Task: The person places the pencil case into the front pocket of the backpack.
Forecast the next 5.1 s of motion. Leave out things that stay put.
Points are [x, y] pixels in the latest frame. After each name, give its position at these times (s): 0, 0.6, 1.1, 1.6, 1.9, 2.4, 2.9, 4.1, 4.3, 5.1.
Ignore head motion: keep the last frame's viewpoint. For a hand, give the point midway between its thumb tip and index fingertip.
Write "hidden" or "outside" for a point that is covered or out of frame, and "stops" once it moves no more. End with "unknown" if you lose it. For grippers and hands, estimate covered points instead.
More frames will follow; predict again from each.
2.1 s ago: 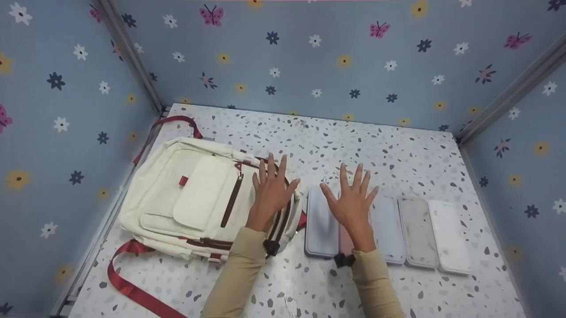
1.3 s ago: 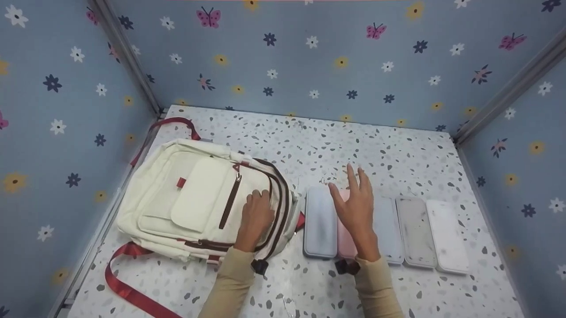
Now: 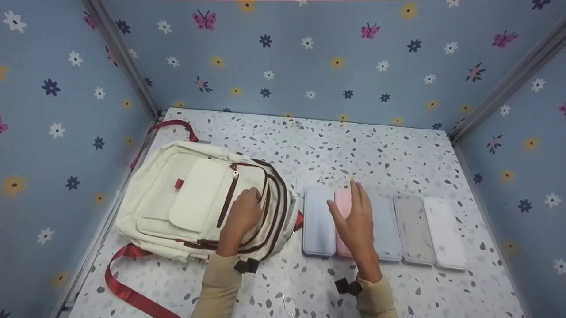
light blue pencil case: [318, 221] [318, 221] [318, 221] [318, 221] [318, 221] [317, 221] [317, 221] [316, 219] [316, 218] [318, 209]
left hand: [252, 197] [233, 180] [219, 172] [210, 168] [206, 166] stops
right hand: [334, 187] [330, 200] [325, 215] [319, 226] [316, 230] [313, 236] [305, 236] [307, 233] [310, 232] [321, 222]

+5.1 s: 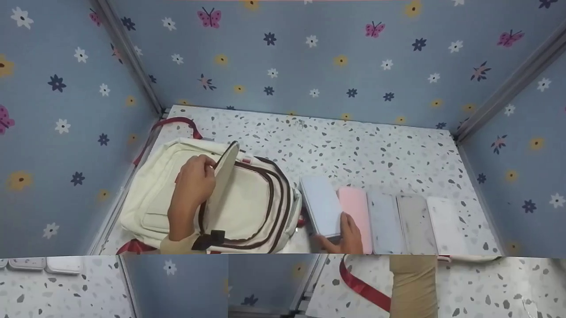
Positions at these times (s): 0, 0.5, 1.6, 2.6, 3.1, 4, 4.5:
light blue pencil case: [321, 207] [316, 197] [269, 202] [257, 197] [247, 191] [238, 188] [234, 188]
left hand: [206, 162] [202, 162] [192, 161] stops
right hand: [324, 219] [321, 211] [279, 210] [272, 203] [260, 195] [242, 189] [234, 188]

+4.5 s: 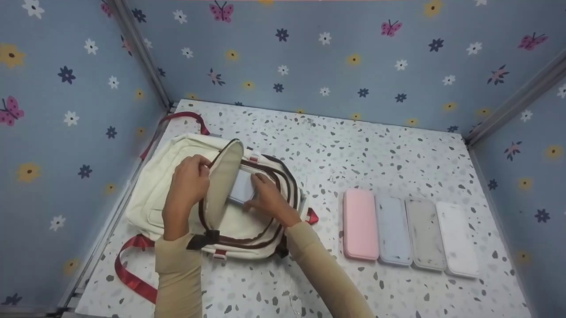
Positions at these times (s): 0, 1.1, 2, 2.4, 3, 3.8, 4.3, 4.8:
right hand: [241, 186] [246, 183] [252, 180] [266, 181] [293, 189] [335, 210] [356, 224] [354, 235]

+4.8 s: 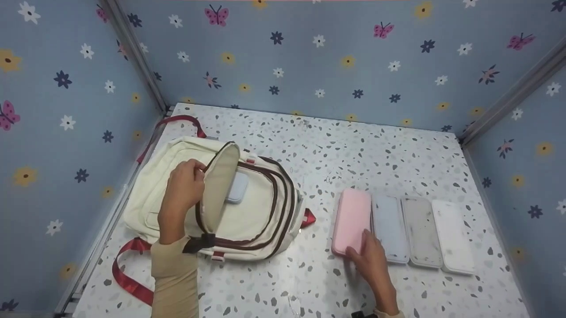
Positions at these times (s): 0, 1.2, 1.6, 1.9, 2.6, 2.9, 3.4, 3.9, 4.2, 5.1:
pink pencil case: [352, 223] [353, 220] [354, 218] [355, 214] [350, 205] [342, 203] [323, 202] [302, 209] [290, 216] [258, 232]
right hand: [352, 234] [347, 234] [352, 232] [354, 230] [349, 221] [343, 219] [329, 218] [310, 224] [300, 229] [271, 238]

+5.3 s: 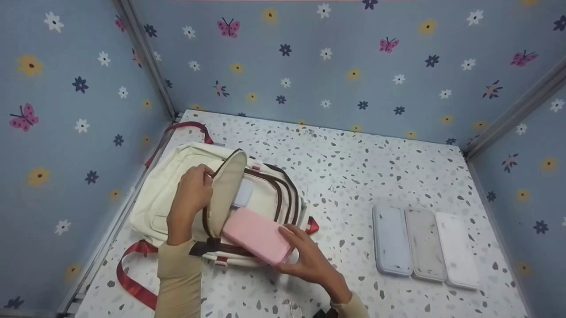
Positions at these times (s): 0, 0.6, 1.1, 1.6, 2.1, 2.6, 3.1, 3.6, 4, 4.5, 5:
pink pencil case: [258, 236] [252, 230] [245, 227] [240, 225] [235, 223] stops
right hand: [271, 242] [265, 232] [254, 226] [246, 221] [234, 220] [231, 219] [241, 218] [238, 216] [234, 215] [234, 215] [242, 209]

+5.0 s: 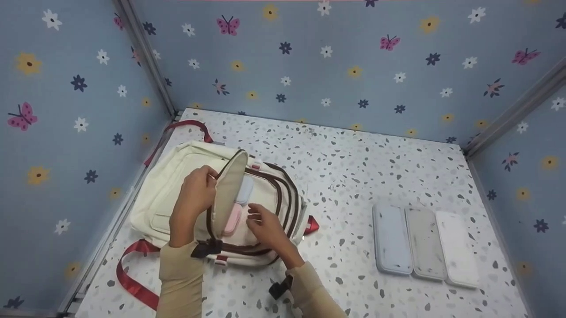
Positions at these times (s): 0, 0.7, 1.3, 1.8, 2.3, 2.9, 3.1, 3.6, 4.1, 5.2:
right hand: [242, 208] [265, 196] [288, 195] [306, 199] [328, 208] [371, 224] [381, 232] [394, 242] [388, 247] [387, 253]

